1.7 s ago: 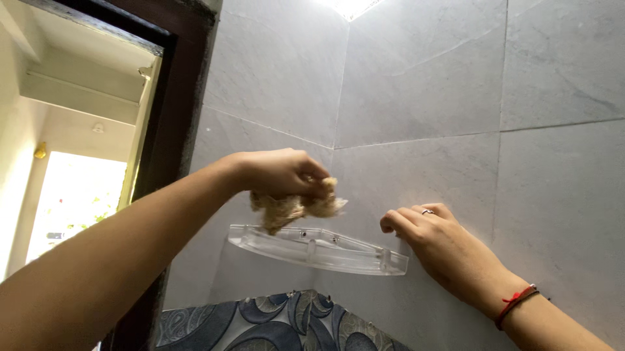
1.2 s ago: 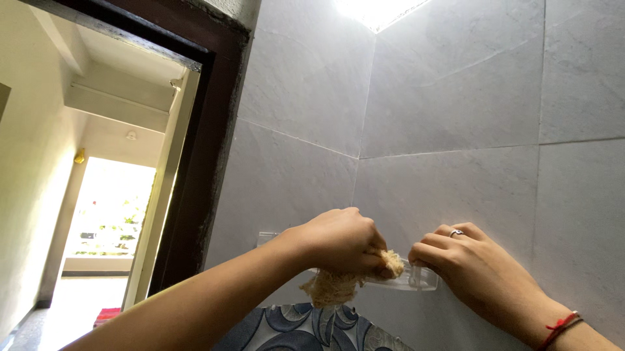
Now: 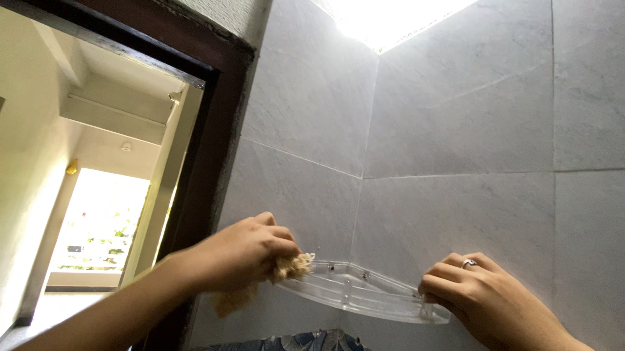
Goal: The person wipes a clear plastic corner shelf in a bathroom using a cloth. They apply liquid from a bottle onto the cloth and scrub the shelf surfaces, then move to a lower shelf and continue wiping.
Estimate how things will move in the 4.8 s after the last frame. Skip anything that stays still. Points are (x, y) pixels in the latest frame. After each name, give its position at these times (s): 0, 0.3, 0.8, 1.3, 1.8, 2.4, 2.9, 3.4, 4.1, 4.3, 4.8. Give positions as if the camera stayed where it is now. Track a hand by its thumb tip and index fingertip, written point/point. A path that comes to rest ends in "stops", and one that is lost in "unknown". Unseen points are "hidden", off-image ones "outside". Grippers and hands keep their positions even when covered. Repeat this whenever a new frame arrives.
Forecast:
beige frayed cloth: (266, 278) (273, 245) (285, 264) (269, 266) (267, 276) (335, 308) (409, 301) (391, 313) (294, 324) (267, 346) outside
left hand: (278, 270)/(301, 253) (279, 233)/(302, 228) (294, 258)/(307, 266) (284, 255)/(270, 254) (265, 286)/(267, 274) (340, 326)/(339, 294) (425, 322)/(411, 307) (390, 315)/(381, 292) (293, 337)/(303, 290) outside/(275, 311) outside
right hand: (429, 301)/(423, 292) (429, 301)/(417, 289) (391, 282)/(376, 273) (383, 279)/(375, 274) (385, 278)/(375, 263) (380, 277)/(363, 273) (379, 262)/(354, 255) (381, 269)/(363, 264) (406, 299)/(401, 272) outside/(415, 310) outside

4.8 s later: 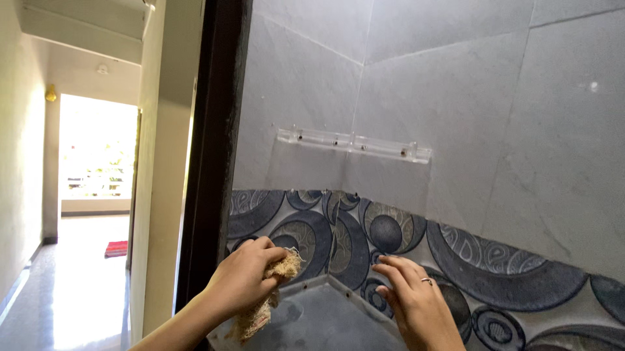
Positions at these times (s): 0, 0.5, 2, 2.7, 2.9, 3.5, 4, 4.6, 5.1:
beige frayed cloth: (271, 285) (271, 313) (324, 306) outside outside (333, 310) (343, 325) outside (312, 296)
left hand: (276, 278)/(285, 255) (276, 310)/(277, 285) (318, 302)/(323, 296) outside outside (332, 303)/(337, 299) (345, 318)/(353, 310) outside/(358, 343) (304, 293)/(313, 290)
right hand: (376, 285)/(377, 265) (366, 320)/(367, 302) (393, 324)/(380, 303) (395, 325)/(381, 303) (396, 328)/(380, 303) (397, 324)/(382, 302) stops

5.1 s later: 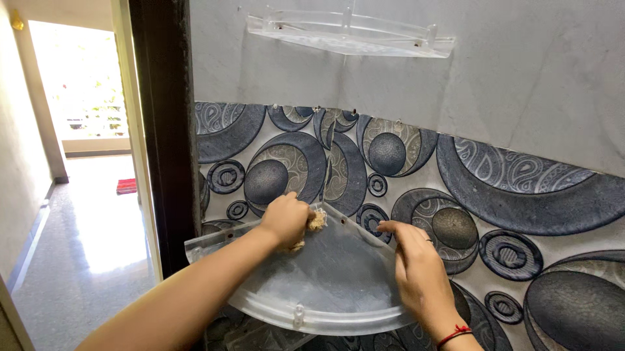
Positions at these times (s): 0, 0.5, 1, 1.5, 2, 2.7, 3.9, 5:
beige frayed cloth: (310, 226) (338, 251) (357, 296) (302, 241) (315, 227) (335, 243) (354, 298) (317, 226)
left hand: (301, 223)/(311, 221) (329, 247)/(340, 242) (346, 291)/(363, 289) (295, 239)/(309, 232) (313, 220)/(312, 217) (331, 236)/(333, 235) (374, 281)/(382, 279) (317, 218)/(316, 215)

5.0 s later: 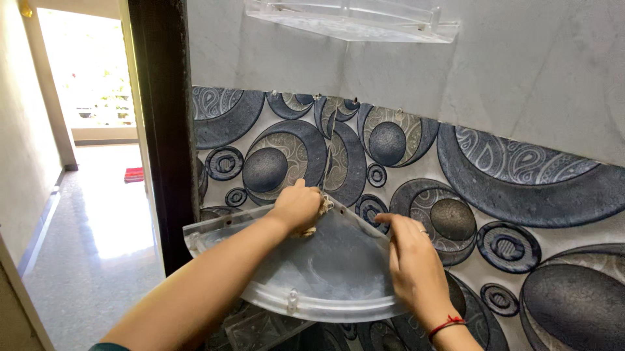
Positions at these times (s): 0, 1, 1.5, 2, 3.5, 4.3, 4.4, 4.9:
beige frayed cloth: (316, 214) (293, 259) (253, 234) (284, 225) (321, 261) (303, 232) (325, 240) (388, 266)
left hand: (316, 206)/(315, 204) (281, 251)/(304, 248) (245, 234)/(250, 230) (272, 226)/(281, 215) (320, 266)/(325, 255) (299, 238)/(305, 226) (321, 245)/(329, 233) (388, 267)/(399, 259)
right hand: (393, 237)/(380, 217) (399, 237)/(386, 219) (398, 237)/(386, 218) (393, 233)/(383, 215) (395, 237)/(383, 221) (398, 239)/(386, 220) (400, 239)/(387, 219) (439, 269)/(418, 240)

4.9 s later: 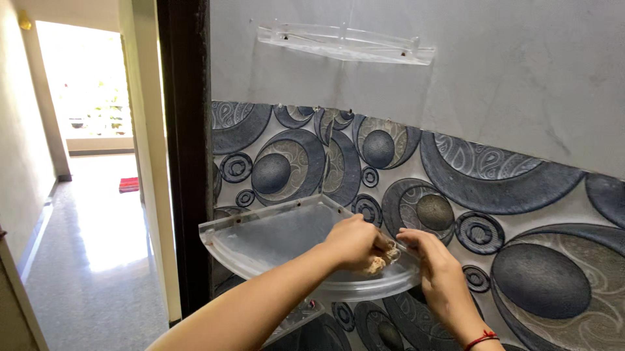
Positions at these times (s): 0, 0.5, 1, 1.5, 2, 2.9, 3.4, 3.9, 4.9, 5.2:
beige frayed cloth: (379, 260) (365, 272) (305, 273) (374, 274) (391, 266) (394, 274) (339, 240) (375, 268) (392, 258) (379, 253)
left hand: (379, 261)/(389, 254) (360, 276)/(381, 273) (305, 276)/(321, 282) (366, 275)/(390, 271) (389, 266)/(406, 261) (397, 273)/(410, 275) (338, 238)/(342, 235) (382, 261)/(396, 258) (389, 258)/(411, 254) (378, 246)/(394, 242)
right hand: (423, 261)/(405, 235) (424, 267)/(406, 240) (427, 269)/(409, 241) (433, 282)/(415, 241) (451, 301)/(429, 254) (447, 300)/(426, 257) (447, 298)/(432, 263) (454, 299)/(438, 264) stops

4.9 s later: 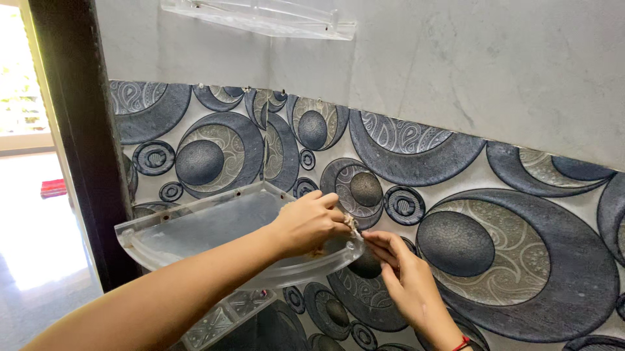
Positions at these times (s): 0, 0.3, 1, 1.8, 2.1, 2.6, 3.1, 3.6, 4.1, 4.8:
beige frayed cloth: (330, 237) (318, 233) (333, 240) (317, 233) (301, 237) (322, 249) (284, 250) (310, 253) (259, 260) (307, 251)
left hand: (328, 237)/(347, 230) (317, 227)/(332, 221) (337, 237)/(345, 232) (327, 204)/(334, 197) (300, 216)/(315, 211) (327, 238)/(344, 237) (303, 244)/(313, 232) (333, 253)/(345, 244) (279, 269)/(301, 256) (334, 252)/(343, 241)

